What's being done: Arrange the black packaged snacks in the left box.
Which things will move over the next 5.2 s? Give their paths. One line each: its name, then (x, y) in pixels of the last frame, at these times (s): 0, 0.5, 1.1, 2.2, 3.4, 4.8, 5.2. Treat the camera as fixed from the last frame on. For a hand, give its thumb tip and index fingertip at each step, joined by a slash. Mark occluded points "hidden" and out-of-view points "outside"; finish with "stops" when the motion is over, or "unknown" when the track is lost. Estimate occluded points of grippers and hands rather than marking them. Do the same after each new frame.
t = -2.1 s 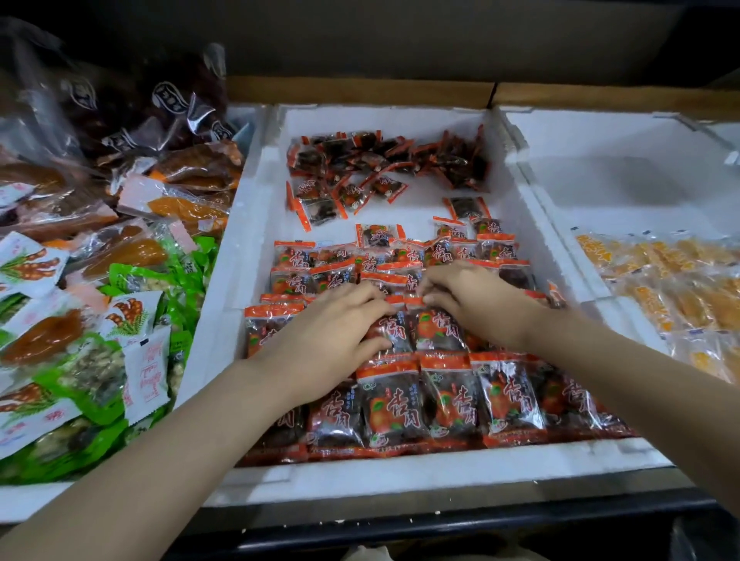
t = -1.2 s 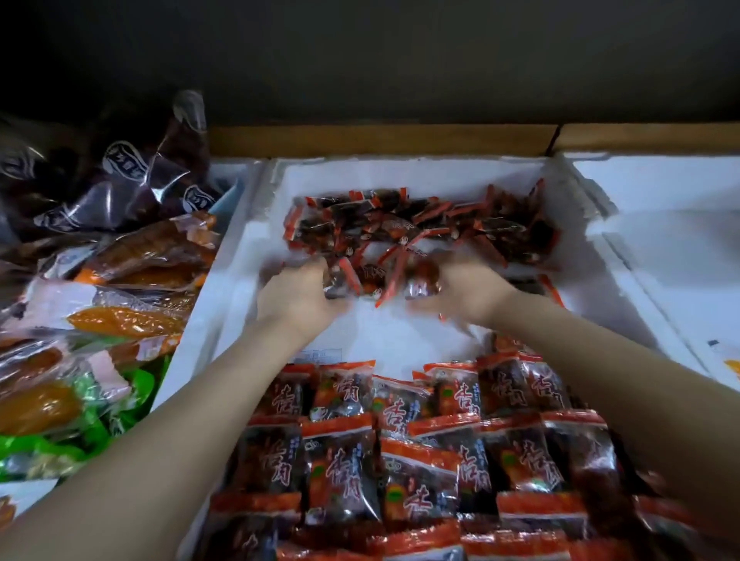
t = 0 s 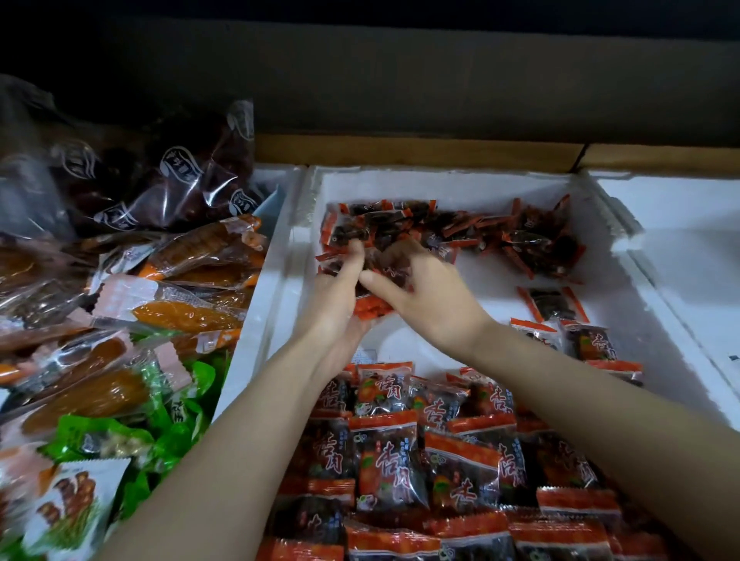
bunch of black snack packets with red edges: (350, 278) (329, 256) (354, 258) (323, 255) (217, 415) (329, 381) (388, 410)
black snack packet with red edges: (398, 283) (396, 281) (389, 287) (420, 292) hidden hidden hidden
black snack packet with red edges: hidden hidden hidden hidden (274, 525) (487, 389) (466, 451)
left hand: (366, 250)/(377, 252) (359, 256)/(328, 247) (395, 256)/(383, 239) (369, 252)/(324, 222) (267, 400)/(269, 383) (323, 343)/(340, 345) (403, 368)/(390, 352)
right hand: (354, 277)/(372, 265) (387, 300)/(409, 277) (390, 263)/(381, 249) (397, 282)/(414, 273) (292, 466)/(279, 458) (484, 366)/(482, 370) (472, 387)/(452, 367)

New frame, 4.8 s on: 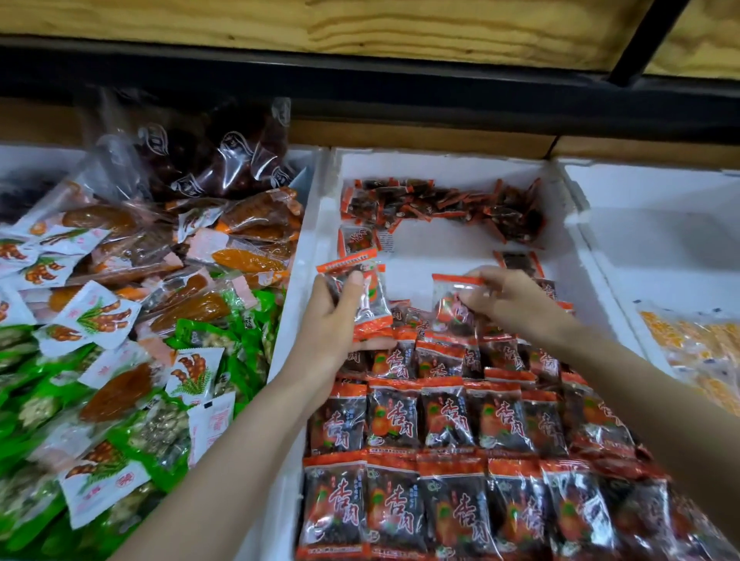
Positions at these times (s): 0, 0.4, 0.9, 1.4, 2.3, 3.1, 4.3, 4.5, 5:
bunch of black snack packets with red edges: (361, 291) (395, 309) (446, 286) (472, 320) (492, 337) (486, 347) hidden hidden hidden
black snack packet with red edges: (456, 303) (442, 344) hidden hidden hidden hidden hidden hidden hidden
black snack packet with red edges: hidden hidden (509, 307) (515, 333) (540, 272) (528, 308) (517, 354) stops
black snack packet with red edges: (505, 290) (505, 290) hidden hidden hidden hidden (504, 291) (506, 262) (561, 309)
black snack packet with red edges: (543, 291) (543, 291) hidden hidden hidden hidden (540, 288) (548, 259) (599, 328)
left hand: (359, 268)/(366, 273) (405, 283)/(397, 278) (459, 270)/(448, 277) (489, 308)/(463, 293) (521, 278)/(523, 292) (509, 360)/(496, 302) (509, 297)/(498, 282) (515, 254)/(499, 231) (571, 312)/(561, 292)
right hand: (456, 292)/(454, 294) (447, 304)/(436, 295) (511, 298)/(513, 311) (514, 306)/(511, 314) (573, 258)/(563, 263) (544, 297)/(541, 298) (533, 286)/(534, 266) (541, 268)/(549, 250) (591, 339)/(587, 320)

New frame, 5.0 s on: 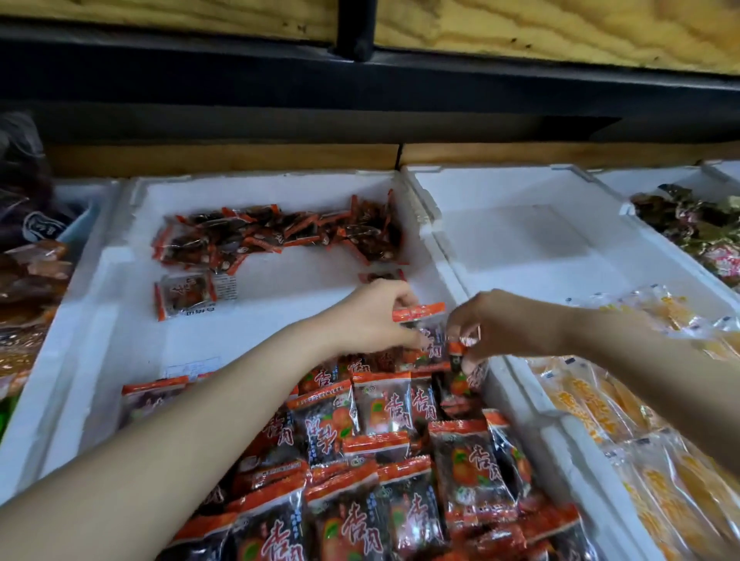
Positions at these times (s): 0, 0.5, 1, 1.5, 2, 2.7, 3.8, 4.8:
black snack packet with red edges: (421, 338) (430, 376) (440, 387) (439, 388) (439, 388) (439, 388) hidden hidden
black snack packet with red edges: (462, 353) (470, 373) (472, 378) (472, 378) (472, 378) (472, 378) hidden hidden
black snack packet with red edges: (383, 279) (383, 279) (383, 279) (371, 290) (358, 243) (303, 221) (210, 314) hidden
small bunch of black snack packets: hidden hidden hidden hidden (303, 271) (291, 294) (113, 286) (156, 341)
left hand: (429, 342)/(415, 320) (436, 351)/(425, 342) (444, 351)/(427, 347) (341, 284)/(333, 271) (304, 261)/(301, 252) (271, 273)/(284, 274) (99, 267)/(83, 259) (124, 324)/(121, 312)
right hand: (458, 366)/(452, 343) (458, 341)/(451, 347) (457, 326)/(431, 327) (367, 297)/(370, 273) (345, 256)/(349, 219) (295, 238)/(296, 214) (188, 308)/(190, 312) (132, 342)/(124, 319)

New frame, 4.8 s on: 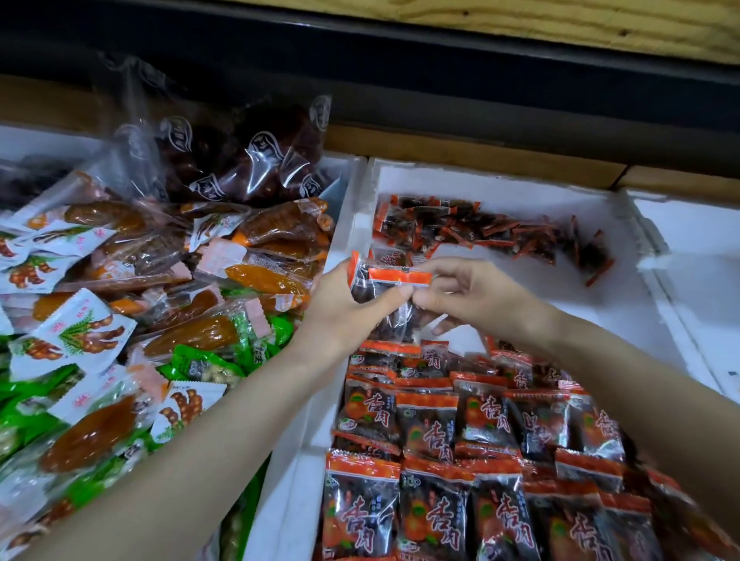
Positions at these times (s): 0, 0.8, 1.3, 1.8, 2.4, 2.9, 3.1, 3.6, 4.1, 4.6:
black snack packet with red edges: (391, 258) (391, 258) (391, 258) (391, 258) (391, 258) (391, 258) (388, 262) (452, 262) (537, 321) (539, 360)
small bunch of black snack packets: (384, 301) (405, 407) (425, 359) (486, 335) (471, 354) (465, 363) (465, 363) (465, 363) hidden hidden
black snack packet with red edges: hidden (435, 329) (447, 330) hidden hidden (411, 363) (411, 363) (411, 363) hidden hidden
black snack packet with red edges: (521, 336) (521, 336) (521, 336) (521, 336) (521, 336) (521, 336) (522, 336) (541, 274) (599, 323) (584, 370)
left hand: (406, 283)/(401, 273) (437, 371)/(424, 373) (444, 321)/(442, 337) (495, 290)/(490, 293) (496, 399)/(497, 367) (443, 290)/(442, 255) (425, 285)/(420, 241) (462, 265)/(446, 253) (543, 326)/(533, 308) (542, 346)/(520, 335)
right hand: (411, 299)/(398, 279) (428, 315)/(433, 319) (435, 302)/(422, 305) (499, 329)/(489, 320) (470, 351)/(460, 348) (501, 305)/(505, 267) (488, 330)/(481, 296) (508, 270)/(517, 268) (570, 318)/(577, 314) (559, 342)/(565, 351)

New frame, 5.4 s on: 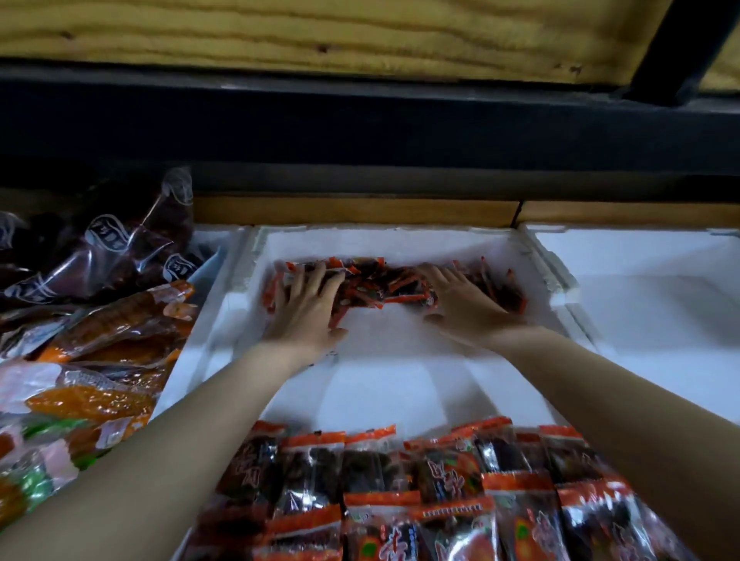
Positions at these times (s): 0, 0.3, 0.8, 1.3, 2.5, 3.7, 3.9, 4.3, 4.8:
handful of black snack packets with red edges: (303, 287) (317, 297) (315, 304) (339, 321) (373, 352) (480, 363) (480, 373) (471, 372) (447, 367)
black snack packet with red edges: hidden (387, 288) (421, 304) (392, 326) (413, 333) hidden hidden hidden hidden
black snack packet with red edges: hidden hidden hidden hidden hidden (505, 380) (505, 398) (565, 351) (537, 386)
left hand: (345, 322)/(339, 266) (332, 329)/(327, 269) (336, 319)/(325, 301) (352, 300)/(355, 310) (388, 320)/(382, 331) (497, 349)/(453, 333) (493, 362)/(474, 348) (481, 345)/(462, 346) (471, 342)/(427, 333)
right hand: (420, 310)/(414, 257) (389, 300)/(381, 262) (412, 316)/(417, 293) (388, 310)/(380, 305) (390, 349)/(393, 312) (541, 364)/(521, 360) (509, 388)/(516, 380) (525, 364)/(553, 350) (518, 381)/(530, 383)

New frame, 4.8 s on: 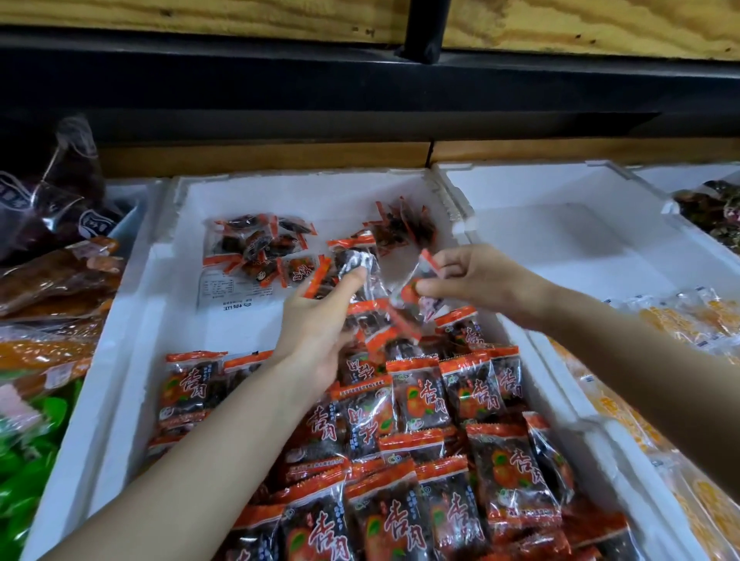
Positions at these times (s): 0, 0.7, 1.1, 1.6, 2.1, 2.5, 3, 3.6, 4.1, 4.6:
handful of black snack packets with red edges: (349, 283) (325, 278) (346, 294) (370, 308) (356, 333) (403, 365) (369, 433) outside outside outside
black snack packet with red edges: (421, 291) (440, 333) (434, 340) hidden hidden hidden hidden hidden hidden hidden
black snack packet with red edges: hidden hidden (357, 279) (442, 285) (482, 379) (485, 333) (442, 497) outside outside hidden
left hand: (372, 264)/(344, 264) (336, 258)/(311, 250) (369, 286)/(360, 278) (399, 301)/(384, 274) (389, 326)/(362, 300) (431, 338)/(396, 334) (420, 426)/(371, 377) outside outside outside
right hand: (411, 291)/(420, 292) (424, 324)/(437, 329) (396, 291)/(383, 270) (450, 271)/(440, 268) (481, 360)/(478, 346) (477, 373)/(507, 346) (418, 495)/(425, 449) outside outside outside

